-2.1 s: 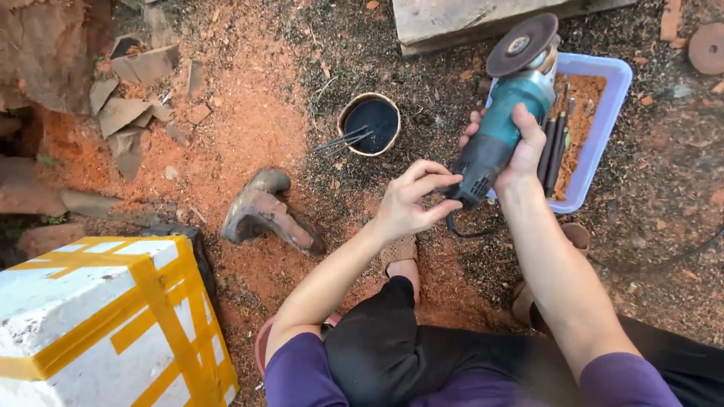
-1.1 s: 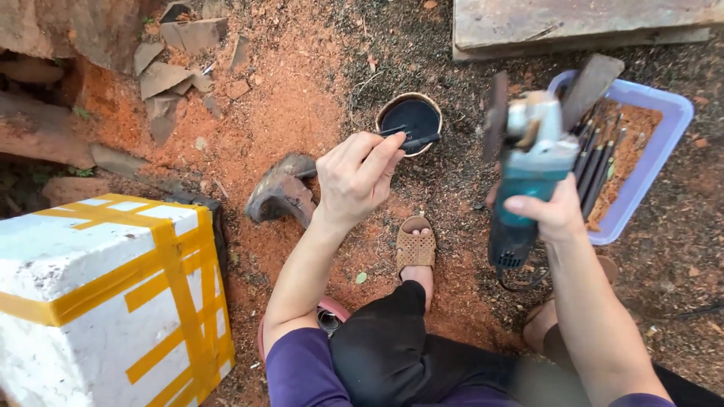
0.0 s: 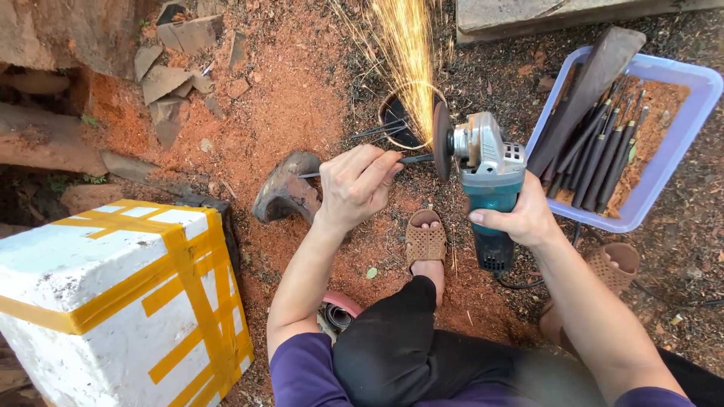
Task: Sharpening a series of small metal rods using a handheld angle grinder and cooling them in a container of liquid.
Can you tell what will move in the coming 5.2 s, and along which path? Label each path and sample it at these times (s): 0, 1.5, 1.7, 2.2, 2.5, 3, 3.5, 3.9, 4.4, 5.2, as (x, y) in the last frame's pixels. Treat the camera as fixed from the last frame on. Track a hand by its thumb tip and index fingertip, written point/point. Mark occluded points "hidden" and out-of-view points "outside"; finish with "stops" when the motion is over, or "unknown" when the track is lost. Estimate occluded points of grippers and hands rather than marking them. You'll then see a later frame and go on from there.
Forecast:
teal angle grinder: (490, 183) (510, 164) (495, 174) (481, 183) (481, 184) (479, 181) (511, 160) (514, 160) (512, 162) (480, 181)
thin metal rod with flat tip: (368, 166) (368, 136) (364, 144) (362, 151) (363, 153) (363, 155) (388, 123) (383, 128) (373, 133) (371, 150)
left hand: (398, 162)/(397, 157) (388, 132)/(391, 125) (387, 140)/(393, 132) (393, 148)/(401, 139) (394, 151)/(400, 143) (392, 152)/(397, 147) (399, 115)/(398, 116) (399, 128)/(398, 125) (401, 128)/(399, 124) (399, 144)/(401, 143)
right hand: (468, 221)/(478, 187) (488, 196)/(495, 166) (469, 209)/(477, 173) (459, 218)/(465, 186) (460, 217)/(464, 188) (461, 215)/(463, 184) (487, 182)/(497, 155) (487, 181)/(500, 156) (487, 184)/(501, 160) (459, 209)/(466, 178)

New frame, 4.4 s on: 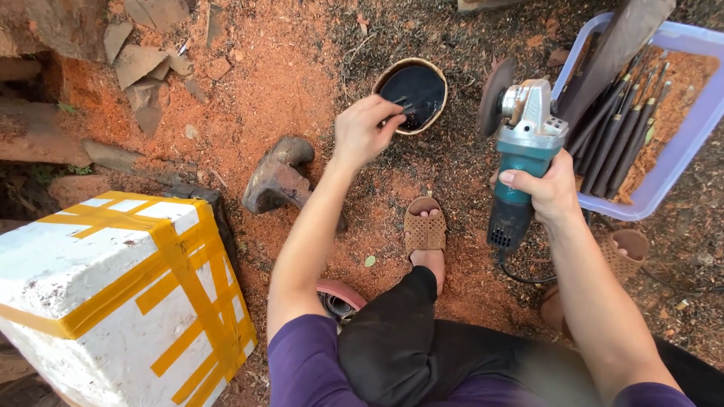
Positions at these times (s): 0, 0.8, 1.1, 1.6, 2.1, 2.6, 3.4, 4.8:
teal angle grinder: (525, 154) (489, 176) (491, 176) (488, 176) (486, 178) (511, 165) (499, 169) (489, 176)
thin metal rod with flat tip: (371, 122) (367, 149) (369, 152) (368, 154) (381, 155) (381, 114) (372, 138) (372, 153)
left hand: (401, 116)/(399, 112) (398, 141)/(400, 139) (400, 145)/(403, 145) (400, 148)/(402, 147) (406, 152)/(406, 149) (390, 109)/(391, 110) (394, 134)/(396, 136) (399, 145)/(401, 149)
right hand: (496, 179)/(513, 151) (466, 207)/(474, 173) (466, 208)/(474, 173) (466, 207)/(473, 173) (467, 209)/(472, 171) (486, 186)/(495, 153) (474, 195)/(480, 157) (470, 203)/(472, 167)

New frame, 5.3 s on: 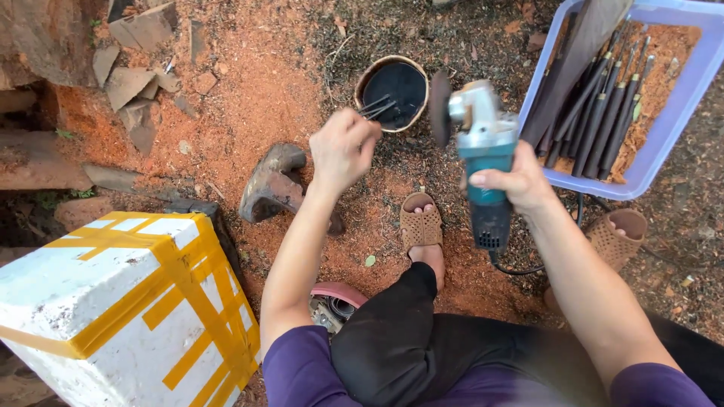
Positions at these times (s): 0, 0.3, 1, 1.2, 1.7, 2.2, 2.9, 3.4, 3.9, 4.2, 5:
teal angle grinder: (486, 158) (518, 143) (480, 170) (473, 173) (474, 172) (474, 172) (491, 161) (507, 149) (475, 172) stops
thin metal rod with flat tip: (353, 138) (379, 108) (348, 150) (349, 152) (352, 155) (355, 156) (358, 127) (374, 109) (349, 156) (350, 155) (353, 160)
left hand: (372, 129)/(375, 134) (386, 96)/(388, 103) (374, 143)/(376, 145) (374, 147)/(376, 150) (378, 150)/(380, 152) (379, 151)/(381, 153) (375, 121)/(373, 127) (379, 105)/(379, 103) (373, 148)/(377, 150) (375, 148)/(377, 151) (378, 154)/(380, 156)
right hand: (468, 181)/(468, 144) (495, 166)/(497, 131) (458, 206)/(462, 162) (453, 208)/(457, 171) (456, 206)/(458, 170) (454, 205)/(455, 170) (469, 183)/(471, 142) (493, 171)/(492, 137) (456, 204)/(457, 167) (453, 205)/(453, 169) (455, 207)/(453, 174)

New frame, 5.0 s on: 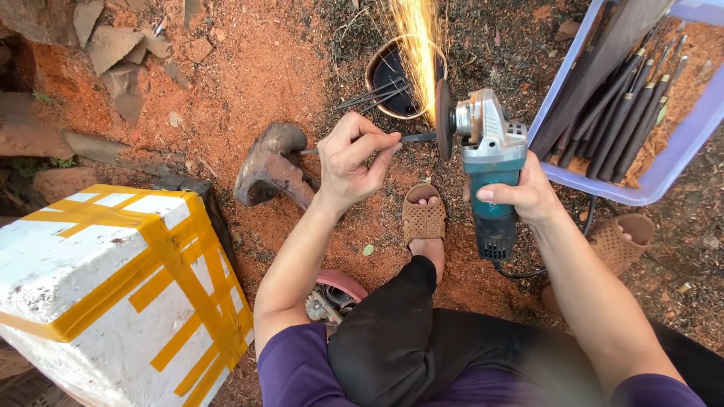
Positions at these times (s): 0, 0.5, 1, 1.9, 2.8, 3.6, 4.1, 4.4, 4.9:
teal angle grinder: (494, 166) (527, 145) (578, 139) (515, 163) (495, 172) (496, 171) (495, 173) (503, 167) (551, 156)
thin metal rod with flat tip: (369, 144) (240, 155) (288, 149) (369, 139) (366, 148) (368, 150) (370, 152) (376, 150) (397, 94)
left hand: (396, 138)/(398, 140) (164, 133)/(149, 122) (279, 108)/(258, 97) (394, 130)/(400, 133) (392, 141)/(399, 146) (396, 143)/(400, 148) (396, 143)/(400, 149) (401, 145)/(407, 150) (408, 87)/(408, 90)
right hand: (474, 200)/(473, 163) (516, 174)/(521, 105) (565, 165)/(568, 107) (489, 192)/(493, 145) (475, 206)/(476, 169) (477, 205)/(475, 167) (475, 206)/(473, 169) (484, 192)/(482, 151) (527, 177)/(529, 140)

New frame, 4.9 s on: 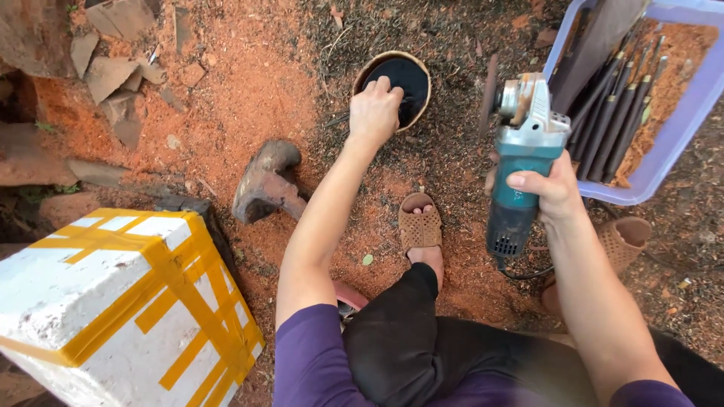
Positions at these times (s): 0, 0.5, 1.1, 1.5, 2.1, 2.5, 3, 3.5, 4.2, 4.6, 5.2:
teal angle grinder: (526, 158) (499, 171) (481, 185) (477, 186) (473, 186) (538, 153) outside outside outside (625, 140) (487, 183)
thin metal rod with flat tip: (380, 106) (348, 158) (351, 162) (352, 164) (351, 168) (373, 107) hidden hidden hidden (375, 104) (346, 164)
long dark wooden mallet stick: (597, 47) (597, 47) (597, 47) (597, 47) (597, 47) (597, 47) (597, 47) (603, 38) outside outside hidden
left hand: (391, 99)/(391, 102) (377, 155)/(379, 156) (379, 155)/(383, 159) (379, 156)/(382, 160) (378, 160)/(382, 162) (380, 108)/(381, 100) (527, 119)/(504, 111) (533, 111)/(520, 94) (421, 27)/(421, 2) (386, 104)/(386, 99) (379, 159)/(378, 158)
right hand: (503, 181)/(504, 144) (477, 208)/(479, 165) (474, 216)/(462, 166) (462, 219)/(457, 178) (459, 217)/(453, 184) (523, 172)/(521, 120) outside outside outside (627, 161)/(619, 95) (462, 210)/(467, 168)

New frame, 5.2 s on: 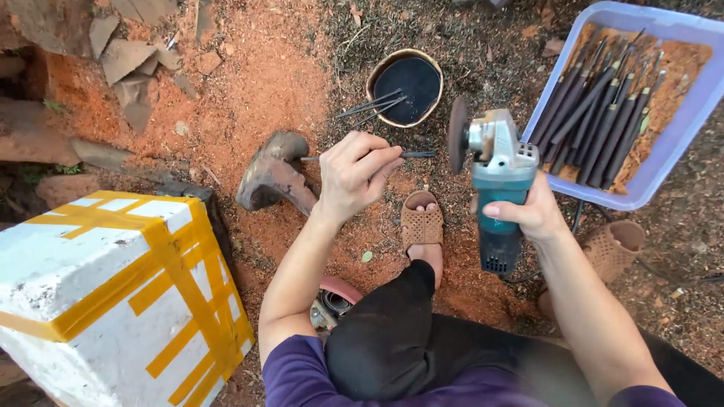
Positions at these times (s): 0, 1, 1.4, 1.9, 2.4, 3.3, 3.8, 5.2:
teal angle grinder: (502, 187) (484, 192) (490, 187) (535, 165) (511, 177) (495, 187) (502, 183) (496, 185)
thin metal rod with flat tip: (368, 157) (368, 167) (373, 164) (390, 108) (376, 146) (377, 160) (380, 153) (383, 149)
left hand: (401, 154)/(400, 154) (399, 161)/(400, 163) (404, 162)/(407, 163) (400, 103)/(400, 105) (400, 145)/(407, 143) (407, 155)/(409, 158) (408, 149)/(409, 155) (411, 146)/(413, 151)
right hand: (476, 212)/(483, 171) (465, 221)/(468, 181) (468, 209)/(469, 169) (514, 185)/(518, 152) (483, 201)/(489, 159) (474, 218)/(475, 185) (480, 203)/(482, 165) (479, 210)/(479, 175)

